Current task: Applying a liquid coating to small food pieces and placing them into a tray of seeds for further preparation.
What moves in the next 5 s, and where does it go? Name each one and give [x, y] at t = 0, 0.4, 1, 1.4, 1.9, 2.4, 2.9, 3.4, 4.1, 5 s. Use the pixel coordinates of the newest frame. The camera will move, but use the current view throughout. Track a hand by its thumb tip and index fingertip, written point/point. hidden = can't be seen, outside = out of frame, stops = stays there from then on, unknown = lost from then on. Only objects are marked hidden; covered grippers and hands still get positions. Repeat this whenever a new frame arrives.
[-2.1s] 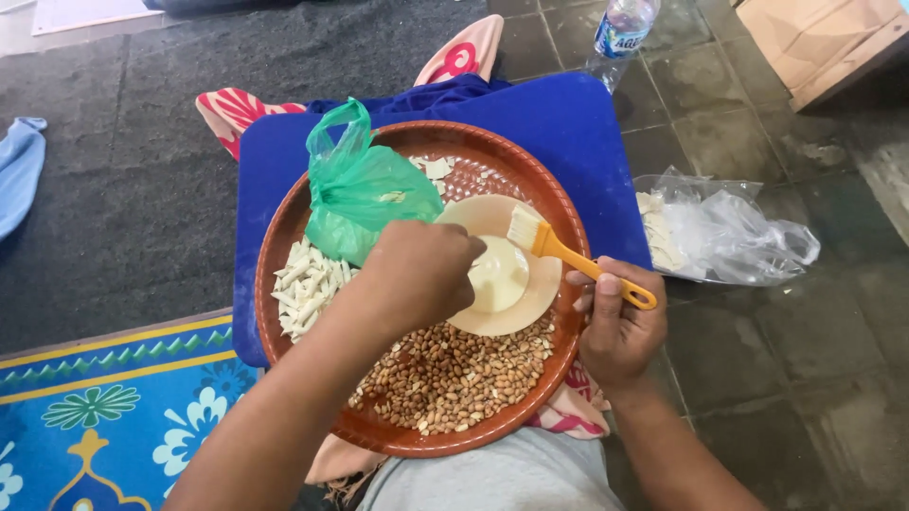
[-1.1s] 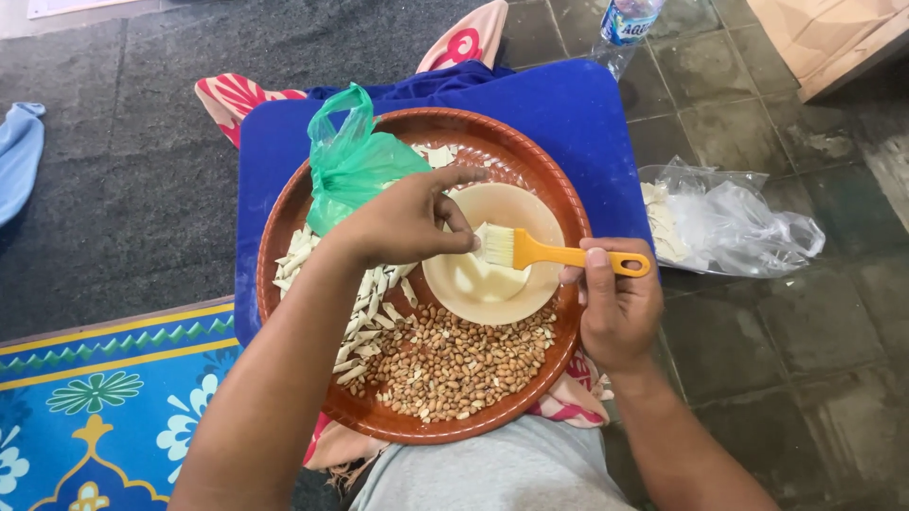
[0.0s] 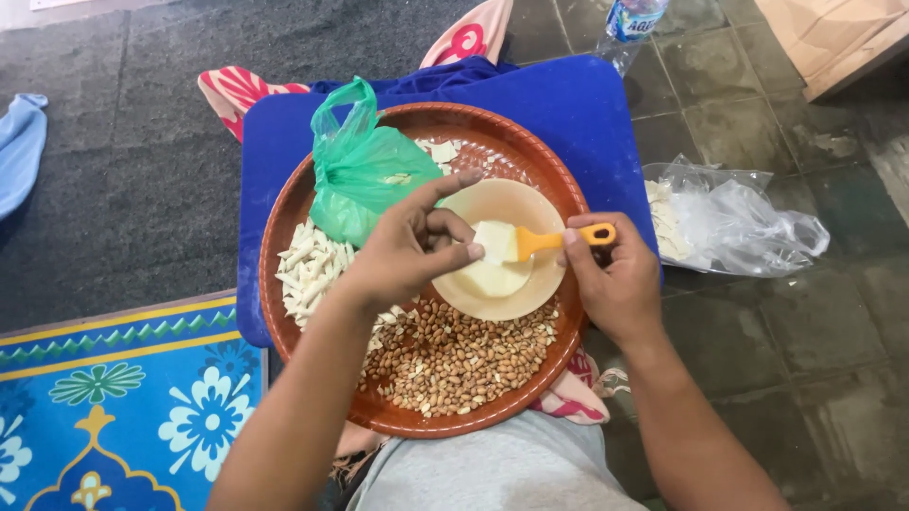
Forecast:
small square dough wrapper: [494, 243] [491, 267] [489, 280] [494, 277] [498, 278] [495, 280] [502, 285] [504, 296] [494, 300] [502, 305]
left hand: [478, 257]/[474, 177] [483, 282]/[456, 224] [491, 301]/[462, 253] [488, 301]/[465, 248] [490, 302]/[462, 250] [489, 304]/[458, 254] [494, 311]/[461, 259] [491, 310]/[458, 266] [490, 307]/[443, 273] [504, 315]/[451, 282]
right hand: [571, 234]/[572, 224] [590, 233]/[623, 209] [488, 304]/[491, 287] [493, 295]/[494, 286] [501, 290]/[499, 276] [499, 295]/[493, 284] [508, 304]/[524, 266] [506, 318]/[509, 292] [506, 307]/[499, 303] [517, 311]/[507, 305]

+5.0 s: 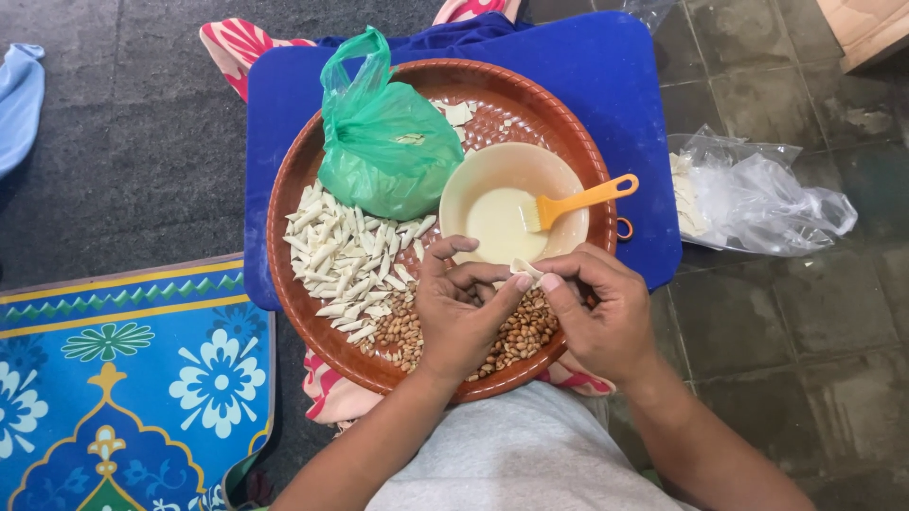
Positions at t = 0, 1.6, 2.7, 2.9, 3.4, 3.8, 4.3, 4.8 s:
small square dough wrapper: [525, 271] [523, 278] [523, 271] [521, 271] [307, 235] [314, 227] hidden hidden
left hand: [527, 282]/[472, 247] [532, 288]/[485, 235] [518, 285]/[455, 229] [514, 285]/[451, 236] [313, 239]/[255, 206] [307, 229]/[264, 187] [298, 231]/[293, 180] [279, 204]/[267, 149]
right hand: [542, 277]/[531, 271] [558, 298]/[532, 272] [543, 298]/[526, 268] [537, 299]/[524, 269] [592, 260]/[602, 213] [595, 265]/[604, 229] [614, 268]/[611, 259] [604, 271]/[604, 259]

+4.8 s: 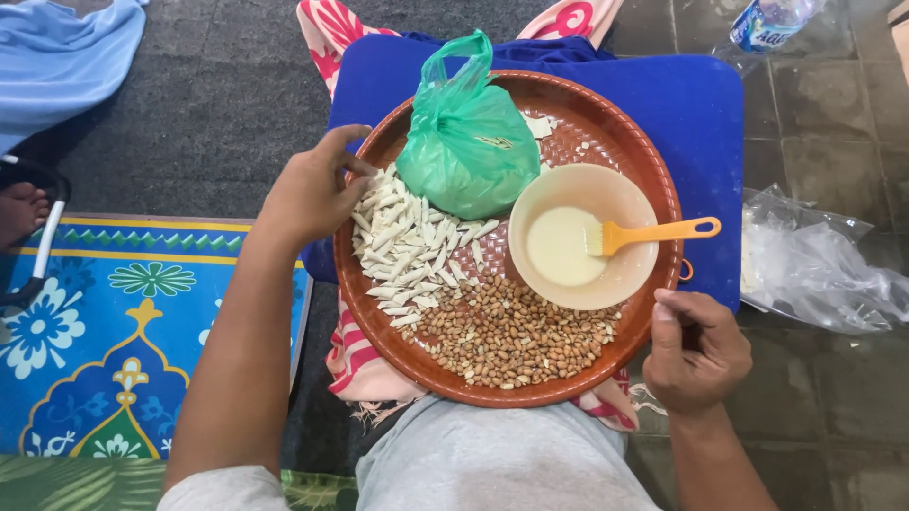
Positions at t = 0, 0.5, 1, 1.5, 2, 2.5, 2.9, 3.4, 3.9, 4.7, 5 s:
green plastic bag: [466, 148] [481, 145] [489, 156] [488, 156] [490, 153] [492, 157] [491, 151] [494, 150] [481, 152] [488, 158] [488, 159]
left hand: [365, 185]/[365, 132] [411, 168]/[453, 143] [473, 155]/[489, 145] [481, 150]/[495, 141] [492, 152]/[499, 140] [491, 150]/[494, 142] [496, 147]/[503, 134] [496, 127]/[504, 104] [467, 123]/[462, 85] [490, 150]/[491, 138] [470, 164]/[480, 153]
right hand: [665, 309]/[669, 297] [650, 311]/[664, 285] [649, 318]/[662, 295] [621, 325]/[631, 303] [617, 323]/[622, 304] [617, 321]/[625, 301] [616, 319]/[625, 299] [616, 322]/[624, 301] [610, 323]/[618, 302] [606, 323]/[614, 303] [606, 322]/[610, 305]

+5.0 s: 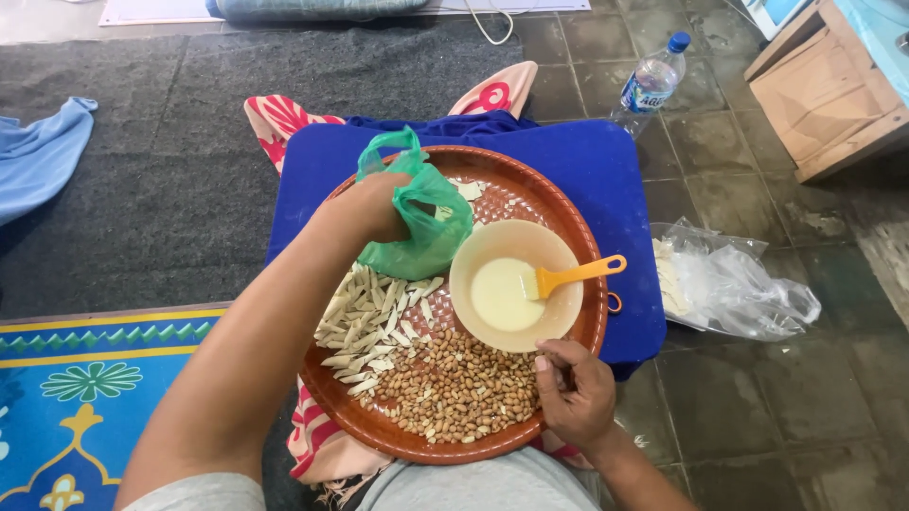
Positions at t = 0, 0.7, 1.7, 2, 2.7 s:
left hand: [402, 227]/[411, 216] [399, 234]/[417, 218] [399, 241]/[409, 228] [401, 241]/[414, 225] [381, 223]/[393, 216]

